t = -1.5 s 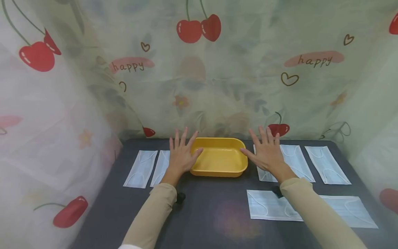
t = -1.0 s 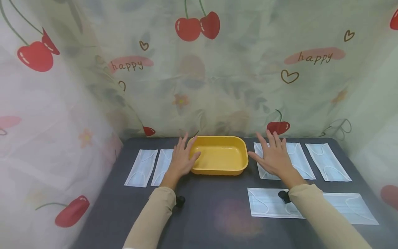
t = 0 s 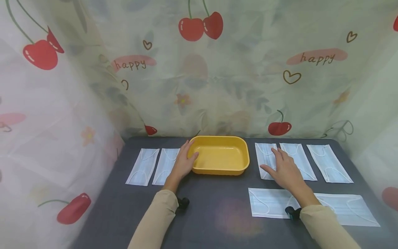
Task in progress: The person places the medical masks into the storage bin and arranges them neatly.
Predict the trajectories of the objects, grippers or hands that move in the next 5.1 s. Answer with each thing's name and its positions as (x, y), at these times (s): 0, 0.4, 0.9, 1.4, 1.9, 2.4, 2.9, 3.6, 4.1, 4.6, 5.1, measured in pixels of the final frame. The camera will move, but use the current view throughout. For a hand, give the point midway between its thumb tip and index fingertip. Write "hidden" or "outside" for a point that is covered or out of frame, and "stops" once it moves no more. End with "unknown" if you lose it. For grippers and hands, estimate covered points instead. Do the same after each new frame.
light blue medical mask: (268, 160) (268, 160) (268, 160) (268, 160) (268, 160) (270, 160) (271, 158) (274, 152) (275, 143) (270, 133) (254, 130)
right hand: (264, 156) (271, 161) (277, 169) (277, 170) (276, 172) (275, 174) (280, 165) (289, 152) (293, 141) (291, 129) (275, 124)

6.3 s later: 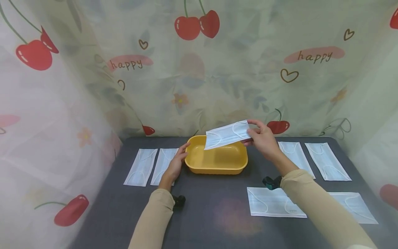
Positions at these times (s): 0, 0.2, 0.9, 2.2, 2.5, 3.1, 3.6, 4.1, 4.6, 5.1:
light blue medical mask: (228, 134) (225, 135) (216, 142) (210, 154) (211, 157) stops
right hand: (245, 125) (241, 126) (230, 130) (222, 142) (222, 144) (218, 144) (220, 147) (226, 148) unknown

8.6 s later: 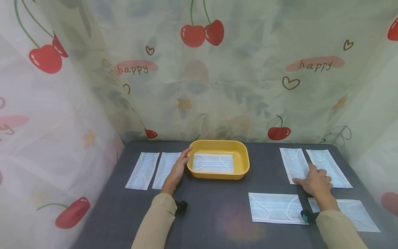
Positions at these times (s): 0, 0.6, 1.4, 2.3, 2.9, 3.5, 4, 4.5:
light blue medical mask: (296, 165) (296, 165) (295, 161) (294, 158) (291, 152) (286, 141) (278, 138) (270, 135)
right hand: (300, 171) (301, 171) (304, 165) (310, 156) (308, 146) (308, 135) (302, 130) (293, 125)

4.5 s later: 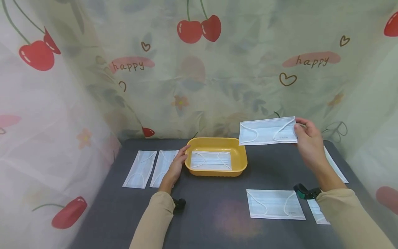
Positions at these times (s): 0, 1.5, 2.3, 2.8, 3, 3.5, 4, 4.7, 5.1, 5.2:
light blue medical mask: (268, 131) (229, 136) (215, 141) (209, 147) (208, 149) (208, 152) (210, 156) (209, 160) stops
right hand: (290, 122) (247, 124) (230, 129) (224, 134) (222, 136) (221, 140) (223, 144) (220, 146) stops

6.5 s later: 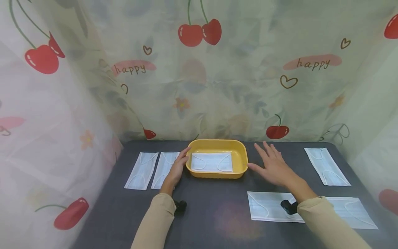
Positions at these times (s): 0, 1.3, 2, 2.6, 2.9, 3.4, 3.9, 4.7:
light blue medical mask: (275, 206) (275, 206) (275, 206) (275, 206) (275, 206) (277, 209) (275, 207) (272, 195)
right hand: (250, 153) (270, 172) (277, 182) (283, 191) (285, 194) (285, 197) (282, 190) (284, 182)

